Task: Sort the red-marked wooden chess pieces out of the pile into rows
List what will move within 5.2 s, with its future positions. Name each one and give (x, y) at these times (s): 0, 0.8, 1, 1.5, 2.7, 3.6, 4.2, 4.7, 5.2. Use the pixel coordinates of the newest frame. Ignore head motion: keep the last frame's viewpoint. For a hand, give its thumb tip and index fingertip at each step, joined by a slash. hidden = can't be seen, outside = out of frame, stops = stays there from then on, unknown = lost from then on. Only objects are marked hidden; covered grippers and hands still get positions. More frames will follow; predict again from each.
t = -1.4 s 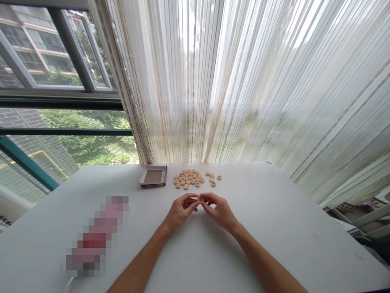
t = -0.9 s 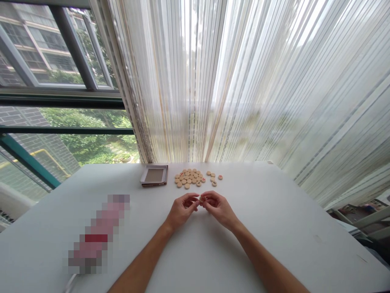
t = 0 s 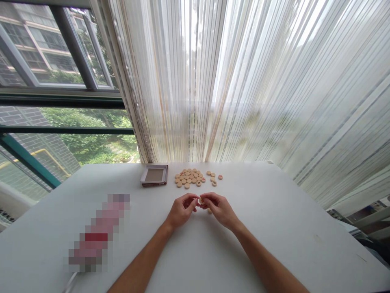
right hand: (204, 199)/(200, 199) (203, 202)/(200, 194) (201, 203)/(199, 196) (199, 208)/(196, 204) (202, 203)/(199, 197) (204, 201)/(206, 198) (206, 197)/(202, 194) (205, 200)/(201, 193) (202, 202)/(200, 196)

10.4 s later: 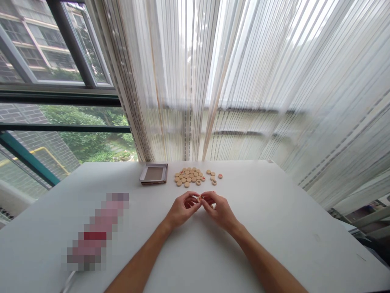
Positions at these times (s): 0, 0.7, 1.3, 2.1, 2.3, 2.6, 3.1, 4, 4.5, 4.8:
round wooden chess piece: (200, 199) (202, 200) (199, 198) (198, 204) (198, 201) (199, 199) (199, 198) (217, 193) (212, 200) (214, 199)
right hand: (203, 201)/(201, 198) (205, 198)/(203, 200) (202, 202)/(199, 197) (200, 205)/(199, 201) (201, 203)/(199, 200) (201, 202)/(200, 199) (202, 201)/(201, 198) (218, 192)/(216, 192) (211, 198)/(211, 198) (212, 197)/(213, 198)

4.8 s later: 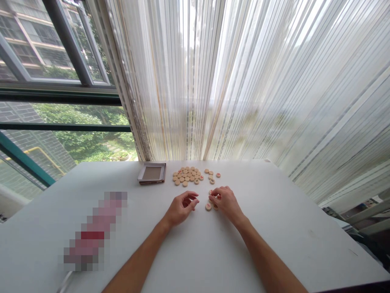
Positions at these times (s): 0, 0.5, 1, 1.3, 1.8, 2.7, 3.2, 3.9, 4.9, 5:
round wooden chess piece: (210, 177) (210, 177) (210, 177) (210, 177) (210, 177) (204, 178) (192, 193) (188, 192) stops
left hand: (198, 201)/(198, 196) (198, 201)/(198, 197) (198, 201)/(198, 198) (198, 201)/(198, 198) (197, 199)/(198, 198) (193, 193)/(194, 191) (195, 195)/(195, 189) (191, 190)/(189, 187) stops
right hand: (211, 196)/(211, 197) (214, 195)/(216, 196) (215, 193)/(217, 195) (214, 195)/(216, 195) (220, 185)/(216, 183) (203, 177)/(202, 176) (194, 191)/(194, 191) (212, 180)/(212, 180) (215, 177)/(210, 170) (214, 178)/(209, 175)

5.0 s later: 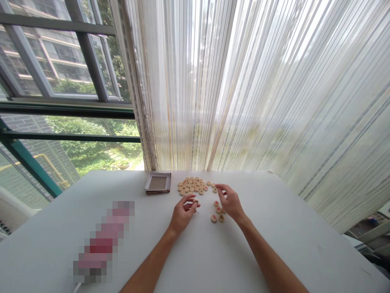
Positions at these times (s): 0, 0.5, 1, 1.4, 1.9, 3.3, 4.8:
round wooden chess piece: (195, 203) (201, 207) (203, 205) (210, 203) (217, 203) hidden (199, 204)
left hand: (198, 202)/(195, 197) (202, 207)/(200, 207) (203, 209)/(203, 204) (203, 210)/(203, 203) (201, 208)/(201, 206) (203, 210)/(202, 209) (199, 205)/(200, 199)
right hand: (219, 189)/(214, 186) (202, 212)/(201, 207) (206, 209)/(202, 203) (211, 204)/(208, 200) (222, 195)/(220, 194) (206, 215)/(199, 206) (216, 202)/(213, 200)

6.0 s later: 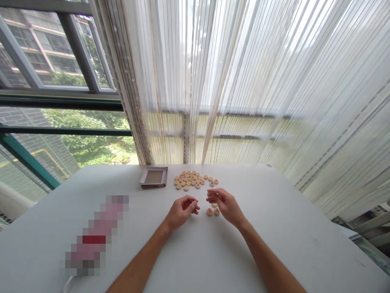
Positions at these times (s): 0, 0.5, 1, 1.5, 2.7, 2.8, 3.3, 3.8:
right hand: (213, 194)/(208, 192) (212, 196)/(207, 191) (201, 210)/(195, 201) (202, 210)/(195, 202) (214, 195)/(212, 190) (213, 196)/(211, 193) (213, 197)/(207, 194) (199, 205)/(197, 202)

